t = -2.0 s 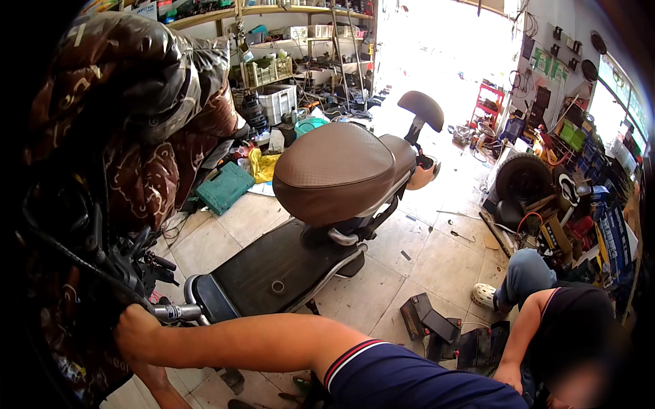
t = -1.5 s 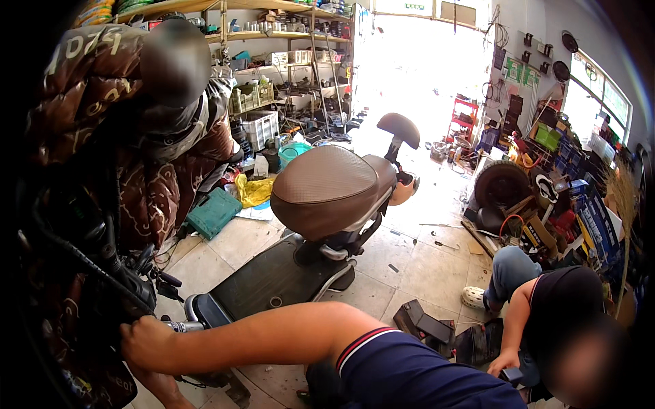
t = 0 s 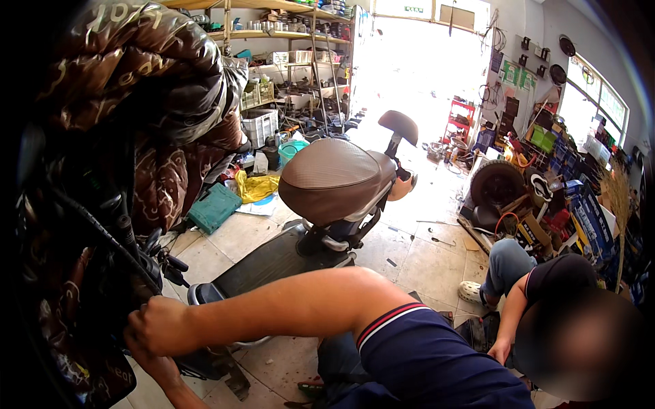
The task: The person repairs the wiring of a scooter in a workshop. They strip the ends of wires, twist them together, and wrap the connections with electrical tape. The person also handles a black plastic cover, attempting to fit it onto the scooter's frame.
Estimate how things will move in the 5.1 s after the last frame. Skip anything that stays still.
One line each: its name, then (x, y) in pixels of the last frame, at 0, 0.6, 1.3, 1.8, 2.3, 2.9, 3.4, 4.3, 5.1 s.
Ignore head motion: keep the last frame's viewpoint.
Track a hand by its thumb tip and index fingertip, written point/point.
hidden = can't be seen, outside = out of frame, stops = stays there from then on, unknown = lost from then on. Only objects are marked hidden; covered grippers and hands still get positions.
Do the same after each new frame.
left hand: (147, 331)/(140, 319) (142, 332)/(138, 322) (152, 325)/(143, 309) (164, 324)/(151, 320) (166, 323)/(153, 320) (162, 322)/(149, 320) (156, 324)/(144, 317) (149, 328)/(139, 319) (144, 336)/(134, 324)
right hand: (162, 341)/(159, 332) (164, 341)/(164, 337) (156, 331)/(155, 323) (167, 326)/(164, 319) (191, 327)/(182, 321) (185, 344)/(165, 317) (171, 322)/(170, 317) (158, 330)/(159, 321) (200, 348)/(193, 332)

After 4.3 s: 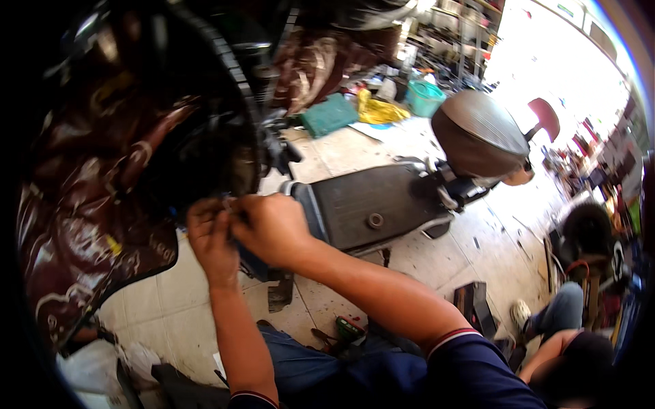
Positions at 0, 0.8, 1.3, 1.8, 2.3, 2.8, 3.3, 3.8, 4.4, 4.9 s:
roll of black electrical tape: (376, 220) (376, 220) (370, 219) (372, 219) (367, 272) (371, 290) (369, 295) (378, 284) (359, 305) (350, 308)
bundle of scooter wires: (229, 208) (225, 220) (226, 214) (234, 224) stops
left hand: (223, 213)/(214, 200) (210, 219)/(204, 202) (217, 211)/(211, 199) (210, 219)/(195, 212) (371, 273)/(364, 257) (373, 285)/(366, 269) (371, 287)/(367, 275) (389, 293)/(373, 270) (366, 327)/(342, 313) (352, 319)/(350, 294)
right hand: (234, 218)/(239, 208) (277, 253)/(278, 232) (372, 231)/(373, 216) (368, 231)/(369, 221) (380, 290)/(380, 281) (392, 286)/(393, 270) (391, 289)/(393, 278) (397, 285)/(396, 282) (410, 293)/(376, 266) (361, 309)/(360, 310)

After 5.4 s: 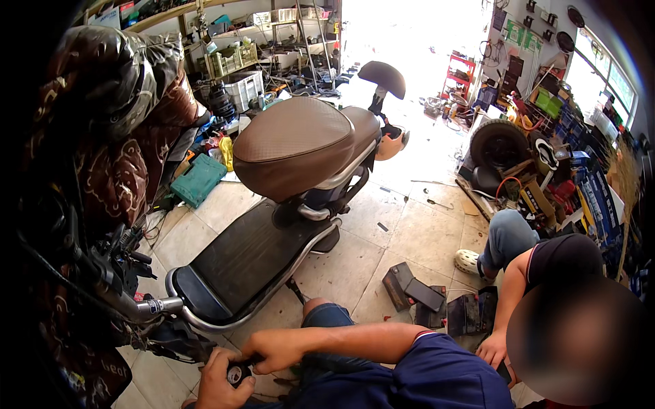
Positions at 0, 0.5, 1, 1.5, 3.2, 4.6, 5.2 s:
roll of black electrical tape: (237, 374) (244, 375) (248, 373) (245, 366) (223, 280) hidden hidden
bundle of scooter wires: (135, 331) (135, 331) (135, 331) (135, 331) (135, 331) (141, 324) (141, 314)
strip of black tape: hidden hidden hidden hidden (220, 320) (129, 323) (131, 313)
left hand: (248, 379)/(240, 360) (259, 380)/(248, 359) (263, 380)/(252, 358) (253, 363)/(250, 363) (236, 337)/(216, 328) (130, 329)/(133, 328) (137, 320)/(135, 319)
right hand: (262, 371)/(249, 368) (269, 378)/(261, 367) (273, 381)/(265, 372) (264, 365)/(261, 360) (232, 310)/(219, 326) (123, 317)/(118, 314) (123, 304)/(121, 298)

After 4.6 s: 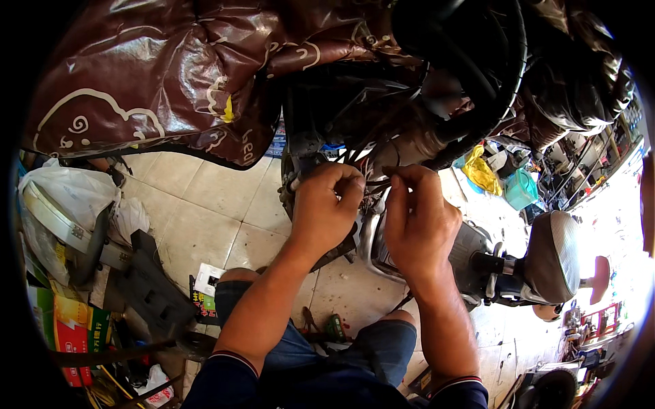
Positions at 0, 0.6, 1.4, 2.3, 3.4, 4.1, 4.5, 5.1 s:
bundle of scooter wires: (368, 190) (382, 187) (387, 179) (388, 191) (385, 192) (384, 188) stops
strip of black tape: (379, 183) (395, 183) (392, 177) (385, 184) (385, 186) (382, 185) (382, 181) (384, 188)
left hand: (359, 179)/(357, 181) (375, 186)/(373, 181) (379, 185)/(374, 182) (379, 199)/(377, 197) (372, 195)/(373, 186) (371, 198)/(374, 182) (369, 202)/(374, 183) (372, 205)/(379, 192)
right hand: (396, 179)/(403, 174) (417, 178)/(426, 175) (402, 178)/(412, 175) (396, 188)/(402, 183) (388, 192)/(396, 182) (396, 186)/(405, 169) (389, 187)/(407, 167) (393, 190)/(409, 188)

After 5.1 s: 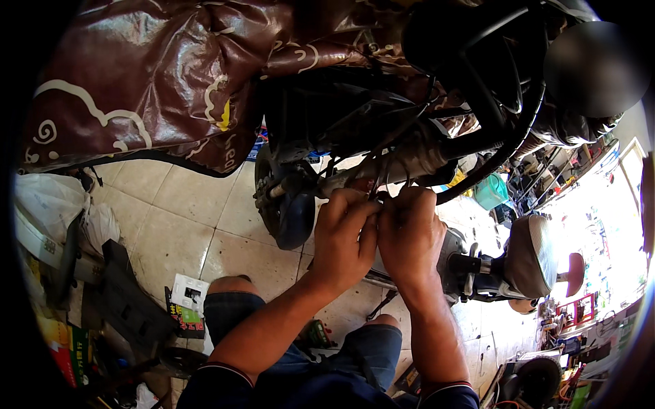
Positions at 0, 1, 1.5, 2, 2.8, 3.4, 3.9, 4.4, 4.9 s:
left hand: (367, 217)/(375, 205) (375, 211)/(376, 203) (365, 216)/(372, 202) (367, 216)/(371, 198) (369, 217)/(377, 201) (375, 209)/(379, 202) (376, 205)/(381, 197) (374, 204)/(375, 197) (371, 211)/(376, 194)
right hand: (388, 202)/(405, 201) (388, 212)/(408, 197) (380, 227)/(393, 202) (384, 206)/(397, 184) (396, 202)/(404, 185) (396, 213)/(408, 188) (393, 204)/(410, 188) (388, 202)/(407, 188) (383, 201)/(399, 187)

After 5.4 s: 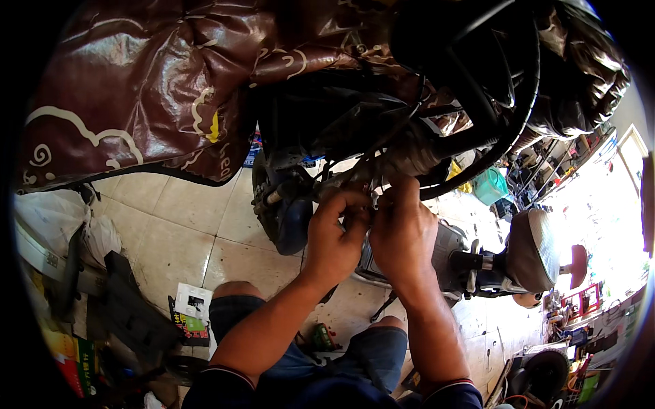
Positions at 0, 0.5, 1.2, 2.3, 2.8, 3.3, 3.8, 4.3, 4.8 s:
bundle of scooter wires: (372, 197) (373, 202) (354, 207) (365, 212) (355, 211) (349, 209) (349, 209) (342, 214) (331, 183)
left hand: (357, 215)/(364, 202) (363, 196)/(365, 194) (337, 168)/(341, 166) (339, 190)/(338, 194) (329, 184)/(330, 187) (288, 206)/(290, 194) (303, 255)/(288, 233) (339, 228)/(330, 207) (324, 199)/(318, 160)
right hand: (378, 207)/(397, 185) (378, 269)/(393, 243) (522, 306)/(554, 276) (524, 228)/(520, 226) (524, 227)/(518, 225) (524, 229)/(520, 227) (523, 227)/(520, 227) (424, 268)/(426, 260) (311, 249)/(320, 230)

